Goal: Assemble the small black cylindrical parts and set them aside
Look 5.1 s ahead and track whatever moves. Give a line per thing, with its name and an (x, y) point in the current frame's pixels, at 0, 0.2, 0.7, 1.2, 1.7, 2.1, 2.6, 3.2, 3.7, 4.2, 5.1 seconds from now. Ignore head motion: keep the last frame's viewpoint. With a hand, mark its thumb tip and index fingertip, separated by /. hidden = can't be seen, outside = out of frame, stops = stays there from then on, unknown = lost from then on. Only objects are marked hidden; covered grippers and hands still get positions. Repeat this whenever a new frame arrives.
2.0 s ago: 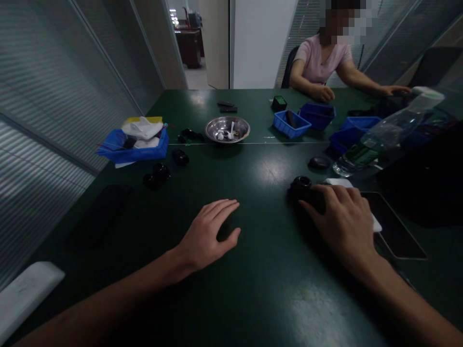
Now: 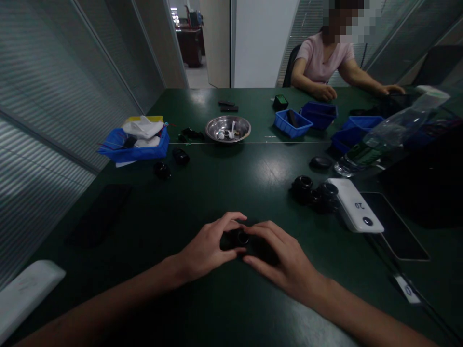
left hand: (243, 251)/(247, 222) (245, 253)/(248, 219) (243, 249)/(241, 241) (240, 248)/(243, 238) stops
right hand: (249, 259)/(244, 233) (249, 251)/(248, 238) (244, 249)/(242, 235) (245, 252)/(244, 231) (250, 251)/(246, 223) (251, 252)/(244, 224) (249, 251)/(246, 220) (249, 252)/(244, 223) (252, 252)/(244, 224) (250, 249)/(245, 220) (250, 254)/(243, 222)

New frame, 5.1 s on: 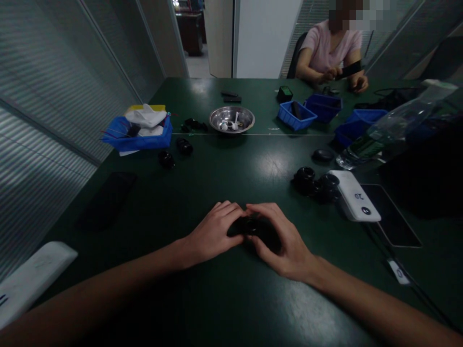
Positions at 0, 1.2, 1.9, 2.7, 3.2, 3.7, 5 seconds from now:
right hand: (254, 239)/(249, 209) (257, 231)/(258, 207) (253, 238)/(245, 222) (253, 237)/(246, 220) (255, 237)/(245, 221) (254, 235)/(250, 212) (252, 237)/(247, 215)

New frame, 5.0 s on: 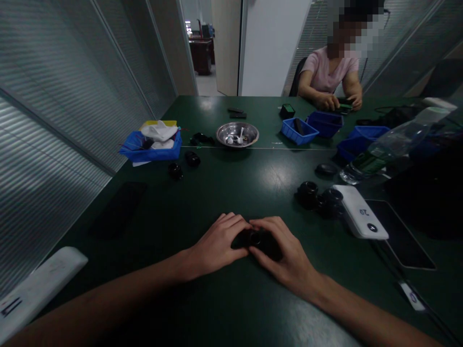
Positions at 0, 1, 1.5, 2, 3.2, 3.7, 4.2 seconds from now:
right hand: (255, 250)/(251, 227) (259, 251)/(252, 228) (259, 250)/(252, 224) (260, 253)/(250, 229) (265, 250)/(254, 224) (267, 246)/(254, 225) (274, 246)/(259, 226)

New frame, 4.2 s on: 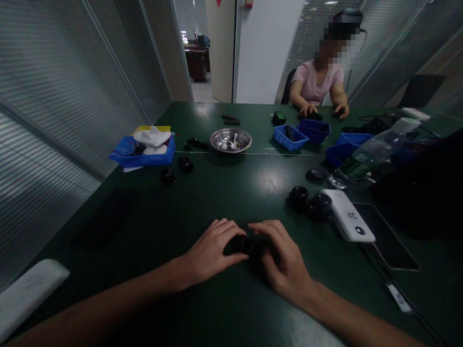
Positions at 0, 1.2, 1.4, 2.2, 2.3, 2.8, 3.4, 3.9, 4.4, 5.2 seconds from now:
right hand: (266, 251)/(251, 231) (261, 258)/(242, 237) (255, 252)/(245, 232) (250, 253)/(244, 226) stops

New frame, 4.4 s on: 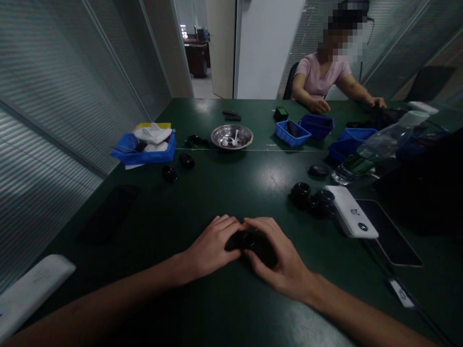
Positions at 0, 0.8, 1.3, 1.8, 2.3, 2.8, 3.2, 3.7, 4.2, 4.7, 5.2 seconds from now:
right hand: (251, 252)/(246, 222) (251, 250)/(245, 224) (253, 251)/(245, 226) (252, 250)/(246, 225) (252, 251)/(244, 224) (252, 250)/(247, 223) (267, 239)/(251, 227) (253, 249)/(247, 225) stops

